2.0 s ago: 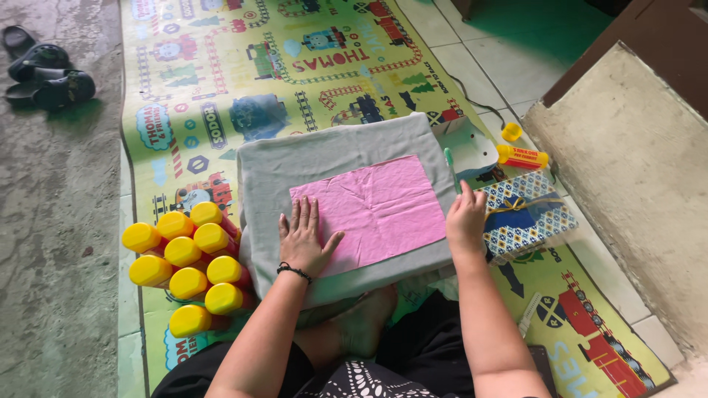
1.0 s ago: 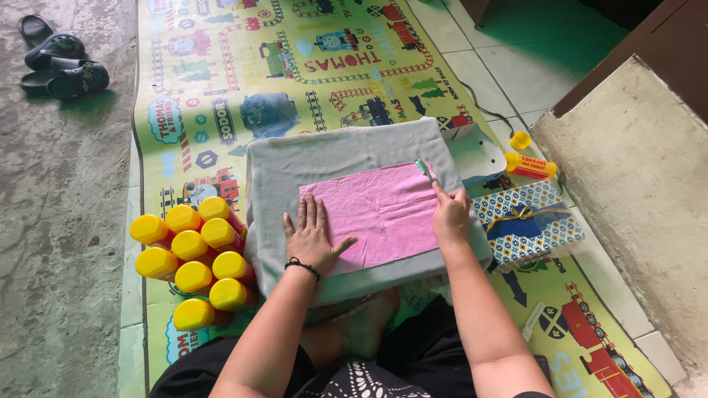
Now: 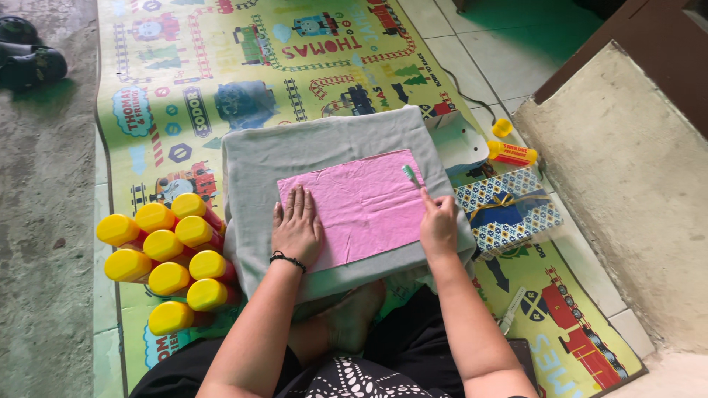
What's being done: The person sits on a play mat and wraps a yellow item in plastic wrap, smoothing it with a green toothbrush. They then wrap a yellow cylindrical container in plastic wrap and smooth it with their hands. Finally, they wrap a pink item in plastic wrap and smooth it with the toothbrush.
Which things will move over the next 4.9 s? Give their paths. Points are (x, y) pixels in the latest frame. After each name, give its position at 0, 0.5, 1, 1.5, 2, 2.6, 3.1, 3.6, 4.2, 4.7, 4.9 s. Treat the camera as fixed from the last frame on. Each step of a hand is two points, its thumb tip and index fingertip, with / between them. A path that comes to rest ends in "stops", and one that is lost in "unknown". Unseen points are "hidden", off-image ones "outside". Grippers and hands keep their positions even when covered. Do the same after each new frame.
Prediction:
green toothbrush: (419, 188) (355, 204) (378, 206) (411, 196) (360, 224) (427, 207) (361, 239) (430, 222) (351, 261) (430, 235) (441, 230)
right hand: (428, 209)/(420, 191) (369, 229)/(358, 207) (393, 229)/(381, 210) (417, 225)/(409, 204) (378, 249)/(364, 230) (433, 235)/(425, 213) (380, 264)/(367, 245) (443, 251)/(434, 228) (371, 288)/(356, 267) (440, 266)/(432, 242) (449, 259)/(445, 237)

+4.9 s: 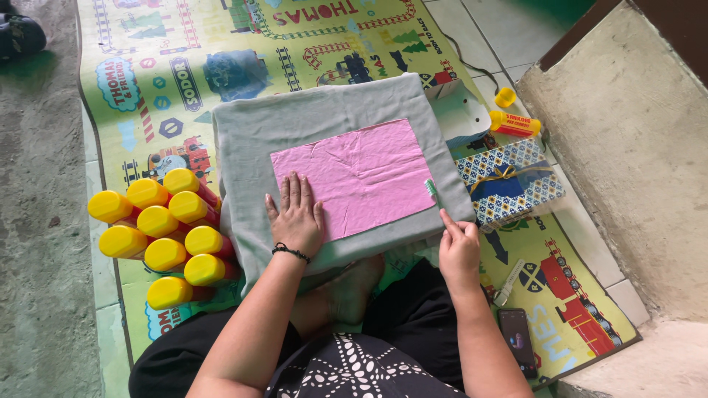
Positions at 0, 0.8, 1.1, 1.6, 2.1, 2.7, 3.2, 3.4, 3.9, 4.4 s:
green toothbrush: (439, 203) (399, 189) (428, 181) (335, 194) (418, 168) (328, 174) (406, 145) (413, 144) (342, 179) (419, 155)
left hand: (320, 202)/(304, 178) (320, 201)/(303, 176) (321, 203)/(303, 177) (312, 191)/(298, 163) (314, 191)/(295, 166) stops
right hand: (447, 233)/(442, 211) (413, 217)/(402, 197) (437, 209)/(432, 187) (356, 217)/(340, 200) (428, 195)/(420, 174) (348, 196)/(333, 178) (417, 169)/(407, 151) (421, 170)/(414, 149) (364, 199)/(347, 181) (431, 182)/(423, 161)

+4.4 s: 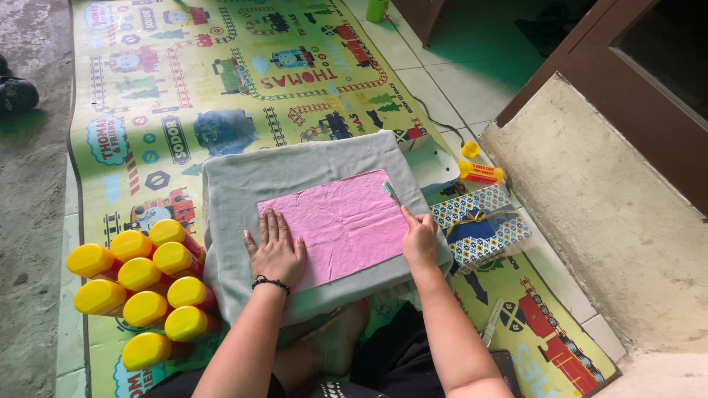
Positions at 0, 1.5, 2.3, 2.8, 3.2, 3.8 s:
green toothbrush: (398, 202) (349, 230) (374, 232) (369, 211) (308, 217) (382, 188)
right hand: (410, 227)/(402, 208) (368, 261)/(356, 240) (390, 260)/(380, 239) (378, 238)/(373, 218) (327, 237)/(317, 222) (394, 212)/(387, 195)

